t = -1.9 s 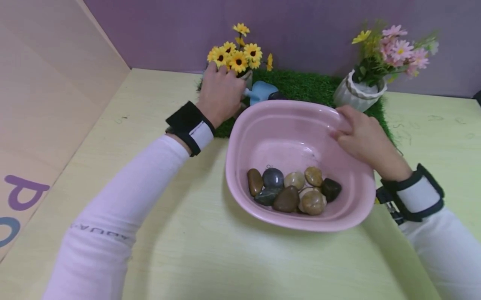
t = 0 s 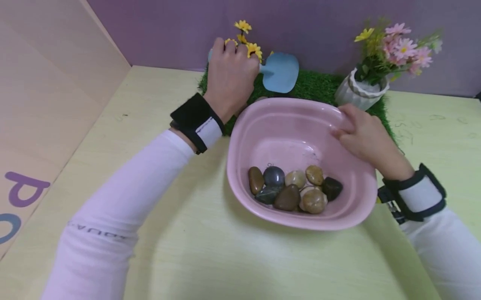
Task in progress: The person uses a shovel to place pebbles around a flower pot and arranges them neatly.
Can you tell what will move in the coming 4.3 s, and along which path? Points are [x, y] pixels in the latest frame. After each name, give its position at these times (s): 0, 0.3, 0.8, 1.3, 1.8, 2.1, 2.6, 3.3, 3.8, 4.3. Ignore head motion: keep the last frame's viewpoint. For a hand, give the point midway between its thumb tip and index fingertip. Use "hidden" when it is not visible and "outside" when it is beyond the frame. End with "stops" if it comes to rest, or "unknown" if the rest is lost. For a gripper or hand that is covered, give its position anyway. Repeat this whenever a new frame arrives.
light blue toy shovel: [275, 72] [278, 66] [273, 78] [274, 116] [268, 136] [269, 141] [276, 150] [275, 151] [277, 160] [285, 153]
round blue-gray pebble: [274, 176] [274, 176] [274, 176] [274, 176] [274, 176] [274, 176] [274, 176] [276, 176] [281, 177] [292, 170]
left hand: [246, 62] [249, 56] [256, 48] [268, 85] [275, 109] [279, 106] [281, 110] [281, 119] [277, 134] [271, 124]

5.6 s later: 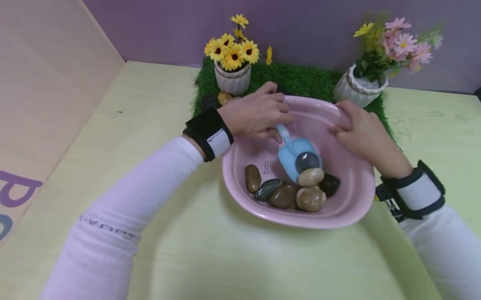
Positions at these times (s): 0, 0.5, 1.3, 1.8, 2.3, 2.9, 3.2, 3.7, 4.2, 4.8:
light blue toy shovel: [294, 152] [296, 153] [302, 161] [303, 166] [299, 174] [299, 172] [301, 175] [310, 174] [314, 153] [309, 123]
round blue-gray pebble: [307, 163] [309, 165] [308, 175] [303, 183] [302, 190] [304, 185] [303, 187] [313, 185] [317, 164] [315, 133]
pale beige pebble: [310, 177] [315, 180] [319, 197] [312, 202] [316, 203] [324, 202] [325, 201] [340, 200] [349, 175] [348, 139]
left hand: [286, 135] [287, 137] [290, 141] [292, 148] [286, 157] [283, 156] [285, 160] [292, 157] [290, 138] [283, 115]

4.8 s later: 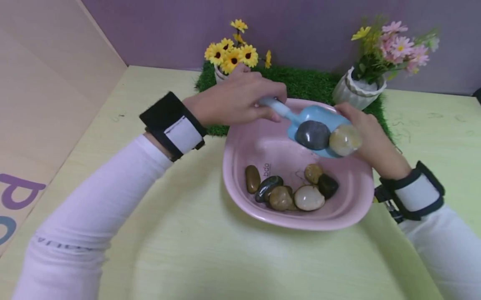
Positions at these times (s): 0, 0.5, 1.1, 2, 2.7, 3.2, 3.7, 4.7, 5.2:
light blue toy shovel: [307, 125] [304, 110] [298, 82] [281, 80] [275, 85] [273, 87] [273, 91] [273, 94] [279, 93]
round blue-gray pebble: [313, 135] [311, 117] [307, 86] [287, 83] [283, 88] [281, 90] [282, 95] hidden hidden
pale beige pebble: [345, 140] [343, 117] [334, 78] [306, 74] [298, 81] [296, 83] [297, 91] [293, 96] [300, 97]
left hand: [282, 117] [274, 106] [266, 87] [247, 95] [248, 85] [249, 86] [252, 89] [254, 101] [258, 100]

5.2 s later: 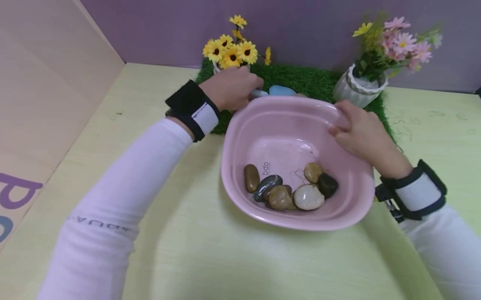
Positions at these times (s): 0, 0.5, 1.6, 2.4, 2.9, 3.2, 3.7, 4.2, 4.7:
light blue toy shovel: [279, 91] [280, 92] [291, 79] [306, 98] [309, 93] [302, 107] [281, 122] [270, 144] [271, 153]
left hand: [257, 98] [260, 96] [264, 80] [275, 84] [271, 90] [271, 92] [264, 98] [267, 118] [264, 132]

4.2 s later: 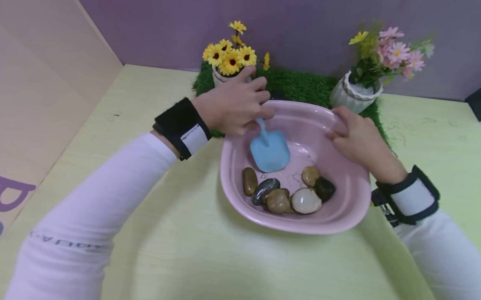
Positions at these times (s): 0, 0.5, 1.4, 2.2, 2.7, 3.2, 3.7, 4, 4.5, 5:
light blue toy shovel: [268, 147] [270, 156] [272, 169] [281, 177] [279, 177] [287, 173] [288, 173] [295, 171] stops
dark green veined pebble: [265, 191] [265, 191] [269, 194] [270, 195] [272, 195] [284, 192] [285, 192] [295, 184] [298, 175] [300, 174]
brown triangular pebble: hidden hidden [276, 202] [284, 202] [284, 201] [301, 203] [303, 203] [316, 195] stops
left hand: [266, 121] [263, 135] [267, 151] [275, 160] [273, 158] [277, 154] [278, 154] [281, 151] stops

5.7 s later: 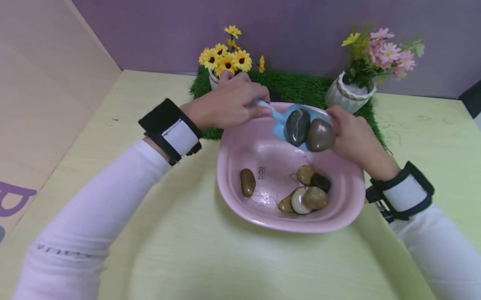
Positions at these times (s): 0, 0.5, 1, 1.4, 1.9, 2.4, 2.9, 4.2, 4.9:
light blue toy shovel: [292, 123] [293, 102] [291, 81] [286, 73] [283, 77] [287, 87] [287, 82] [286, 98] [286, 100]
dark green veined pebble: [298, 127] [300, 102] [300, 81] [294, 73] [288, 76] [294, 87] [293, 80] [290, 100] hidden
brown triangular pebble: [321, 135] [323, 104] [325, 80] [319, 70] [308, 73] [310, 86] [310, 78] [304, 103] hidden
left hand: [271, 113] [267, 98] [258, 84] [254, 76] [249, 84] [258, 85] [256, 84] [265, 92] [267, 92]

